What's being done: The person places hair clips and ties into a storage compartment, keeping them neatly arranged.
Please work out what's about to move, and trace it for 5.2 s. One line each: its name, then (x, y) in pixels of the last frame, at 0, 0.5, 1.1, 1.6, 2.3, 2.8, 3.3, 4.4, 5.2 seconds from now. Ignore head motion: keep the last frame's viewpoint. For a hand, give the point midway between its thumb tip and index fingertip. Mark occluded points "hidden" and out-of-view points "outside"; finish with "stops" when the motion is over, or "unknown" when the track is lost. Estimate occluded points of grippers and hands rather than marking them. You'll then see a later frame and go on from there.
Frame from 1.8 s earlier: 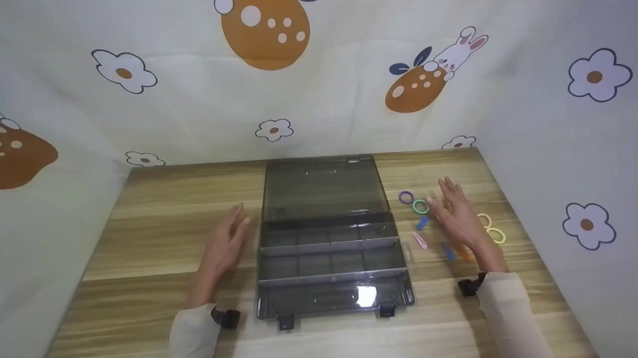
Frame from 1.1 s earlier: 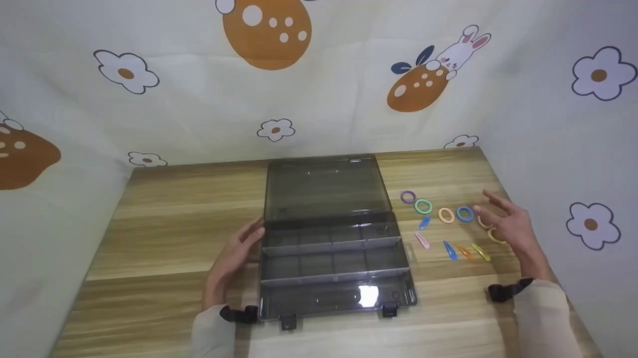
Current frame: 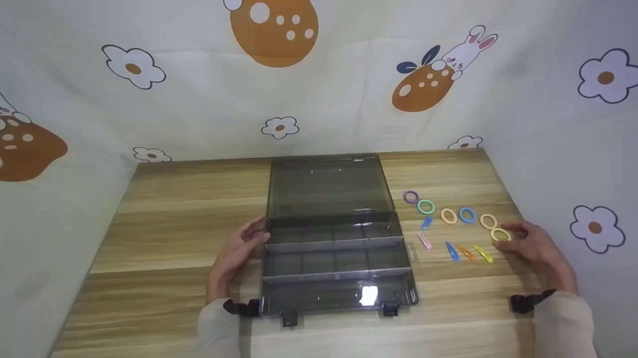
yellow hair tie: (500, 236) (499, 235) (490, 214) (449, 189) (379, 185) (337, 199) (302, 206) (285, 237) (285, 236)
right hand: (495, 238) (495, 242) (484, 222) (443, 193) (375, 191) (333, 204) (298, 211) (279, 227) (337, 190)

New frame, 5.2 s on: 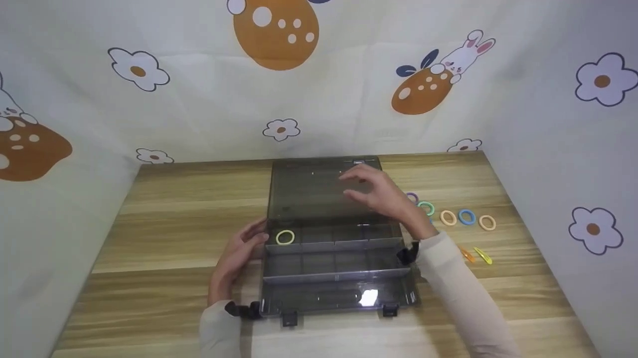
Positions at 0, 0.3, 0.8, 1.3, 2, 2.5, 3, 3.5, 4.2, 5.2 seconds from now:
purple hair tie: (412, 198) (412, 198) (412, 198) (412, 198) (411, 198) (412, 192) (400, 178) (370, 179) (318, 203) (305, 235)
right hand: (337, 191) (369, 181) (401, 179) (406, 196) (404, 203) (407, 197) (393, 182) (364, 184) (314, 207) (298, 234)

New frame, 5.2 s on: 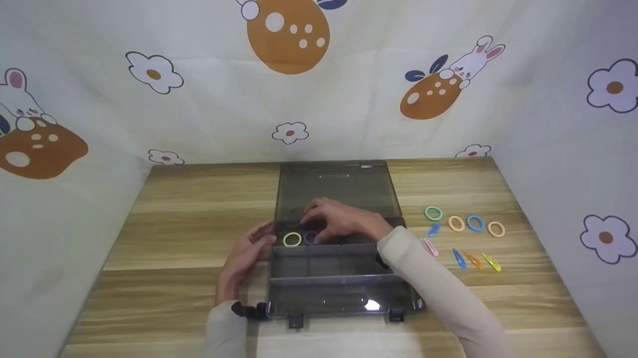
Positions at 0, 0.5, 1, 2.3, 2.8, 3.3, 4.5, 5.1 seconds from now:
green hair tie: (433, 213) (433, 213) (433, 213) (433, 213) (433, 213) (433, 212) (429, 207) (418, 195)
right hand: (304, 237) (316, 226) (339, 219) (419, 201) (426, 207) (425, 216) (426, 213) (414, 200)

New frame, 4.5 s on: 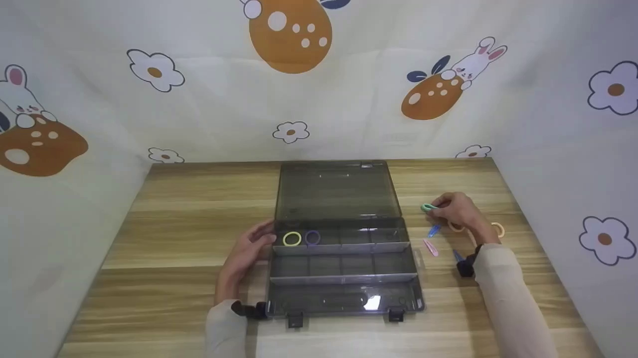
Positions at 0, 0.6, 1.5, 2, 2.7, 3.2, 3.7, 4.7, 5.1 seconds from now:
green hair tie: (430, 208) (419, 195) (362, 195) (337, 204) (332, 223) (328, 232) (328, 236) stops
right hand: (426, 213) (414, 200) (358, 200) (334, 209) (329, 228) (325, 237) (323, 239) (354, 200) (383, 193)

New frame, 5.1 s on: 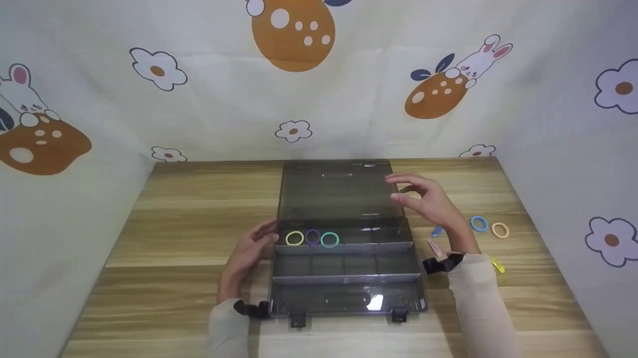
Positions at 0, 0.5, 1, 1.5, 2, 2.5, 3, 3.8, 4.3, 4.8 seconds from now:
peach hair tie: (460, 223) (460, 223) (460, 223) (460, 223) (460, 223) (459, 224) (463, 220) (444, 201) (416, 203) (384, 206)
right hand: (386, 193) (432, 191) (458, 200) (463, 214) (456, 222) (453, 229) (457, 226) (436, 206) (409, 208) (379, 213)

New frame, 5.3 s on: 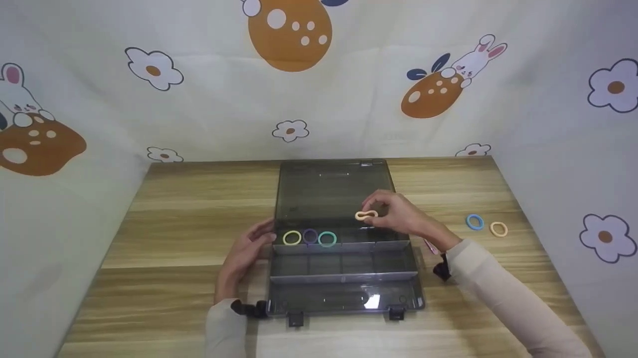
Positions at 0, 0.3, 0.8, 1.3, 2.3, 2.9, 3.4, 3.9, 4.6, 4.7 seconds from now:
peach hair tie: (366, 215) (358, 220) (350, 226) (349, 237) stops
right hand: (360, 221) (353, 227) (345, 232) (344, 228) (410, 212) (457, 206) (472, 216) (469, 226) stops

